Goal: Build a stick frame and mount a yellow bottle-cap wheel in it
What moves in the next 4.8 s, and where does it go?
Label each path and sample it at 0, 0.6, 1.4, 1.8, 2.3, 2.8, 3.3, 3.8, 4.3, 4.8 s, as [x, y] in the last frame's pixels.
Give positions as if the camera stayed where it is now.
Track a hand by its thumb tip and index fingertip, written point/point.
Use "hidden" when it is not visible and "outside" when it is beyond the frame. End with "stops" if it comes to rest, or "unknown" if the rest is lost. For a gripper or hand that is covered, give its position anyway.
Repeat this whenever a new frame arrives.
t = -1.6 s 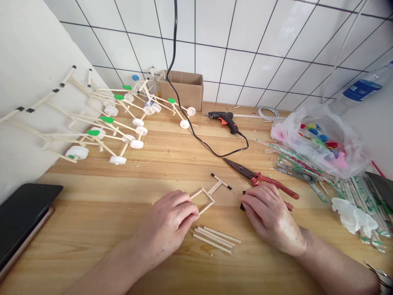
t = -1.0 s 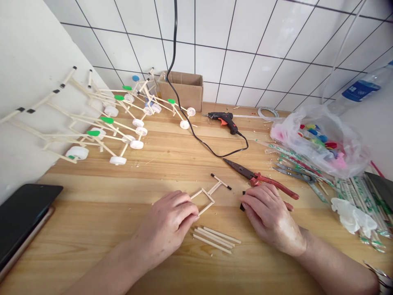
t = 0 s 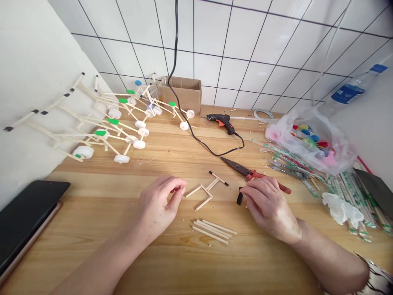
left hand: [183, 187]/[186, 190] [183, 193]/[185, 196] [183, 193]/[185, 197] [186, 195]/[188, 200] [194, 205]/[195, 215] [194, 204]/[197, 213] [194, 204]/[197, 214] [194, 204]/[196, 214] [188, 197]/[190, 203] [183, 193]/[187, 200]

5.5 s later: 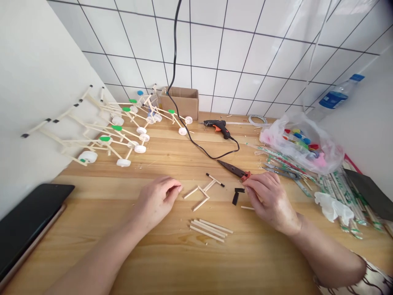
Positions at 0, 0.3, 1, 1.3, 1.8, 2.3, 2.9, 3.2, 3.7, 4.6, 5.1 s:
short wooden stick: [247, 208] [247, 208] [245, 210] [230, 214] [221, 231] [191, 206] [188, 206] [189, 205] stops
left hand: [180, 187]/[181, 192] [184, 182]/[184, 186] [200, 182]/[200, 183] [209, 201]/[212, 202] [214, 222]/[214, 229] [190, 198]/[186, 205] [184, 198]/[181, 203] [187, 202]/[184, 205] [189, 203]/[185, 205] [192, 204]/[190, 207] [191, 202]/[190, 206]
right hand: [249, 187]/[241, 187] [268, 173]/[262, 176] [252, 213]/[251, 216] [239, 217]/[239, 223] [226, 233]/[227, 239] [236, 229]/[231, 237] stops

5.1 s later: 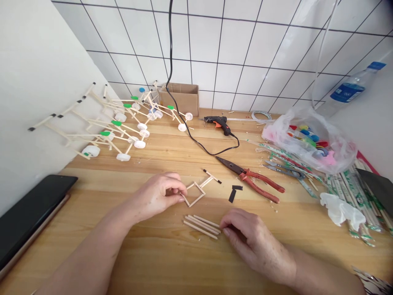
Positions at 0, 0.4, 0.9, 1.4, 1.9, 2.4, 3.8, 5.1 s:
short wooden stick: [185, 199] [185, 200] [186, 203] [186, 196] [192, 194] [221, 232] [187, 199] [187, 204]
left hand: [185, 197]/[184, 202] [182, 191]/[183, 197] [183, 199]/[183, 206] [182, 191]/[180, 198] [186, 190]/[187, 198] [212, 231]/[215, 244] [181, 192]/[186, 203] [184, 196]/[184, 209]
right hand: [229, 229]/[222, 235] [228, 228]/[222, 234] [228, 229]/[223, 235] [228, 228]/[222, 234] [228, 229]/[222, 235] [226, 236]/[227, 247] [228, 226]/[224, 236] [227, 226]/[224, 236]

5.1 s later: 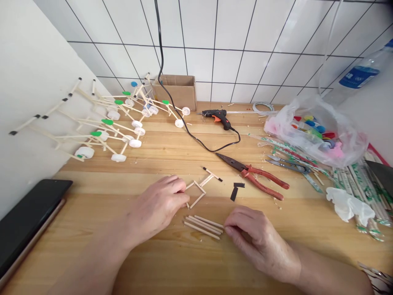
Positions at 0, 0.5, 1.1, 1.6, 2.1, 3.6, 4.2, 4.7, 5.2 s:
left hand: [184, 197]/[184, 210] [183, 196]/[185, 210] [182, 194]/[187, 202] [187, 207]/[183, 193] [187, 202]/[186, 191] [172, 203]/[180, 195] [174, 202]/[181, 196] [179, 202]/[181, 195] [187, 206]/[186, 195]

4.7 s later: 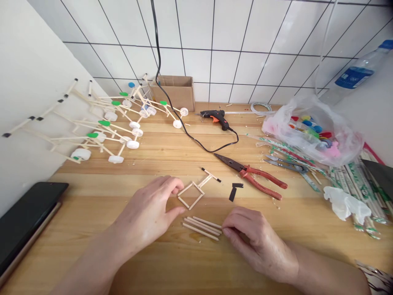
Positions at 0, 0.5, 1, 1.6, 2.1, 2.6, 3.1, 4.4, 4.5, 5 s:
left hand: [178, 203]/[179, 196] [186, 207]/[184, 196] [184, 205]/[184, 196] [175, 204]/[178, 194] [169, 198]/[176, 197] [171, 196]/[178, 195] [170, 197]/[177, 198] [187, 206]/[183, 196] stops

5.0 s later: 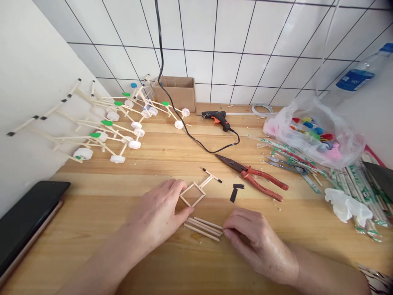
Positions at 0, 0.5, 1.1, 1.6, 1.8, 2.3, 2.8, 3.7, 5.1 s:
short wooden stick: [185, 202] [185, 202] [186, 202] [185, 205] [182, 209] [179, 214] [182, 210] [236, 226] hidden
left hand: [186, 205]/[185, 196] [176, 192]/[179, 200] [177, 195]/[182, 204] [181, 198]/[182, 210] [178, 200]/[176, 215] [174, 209]/[172, 221] [174, 207]/[175, 217] [235, 221]/[239, 234] [229, 226]/[234, 241]
right hand: [228, 229]/[225, 241] [228, 229]/[226, 241] [228, 230]/[226, 241] [228, 229]/[226, 240] [228, 229]/[226, 240] [228, 230]/[226, 240] [228, 230]/[225, 240] [235, 233]/[230, 227] [242, 228]/[259, 244]

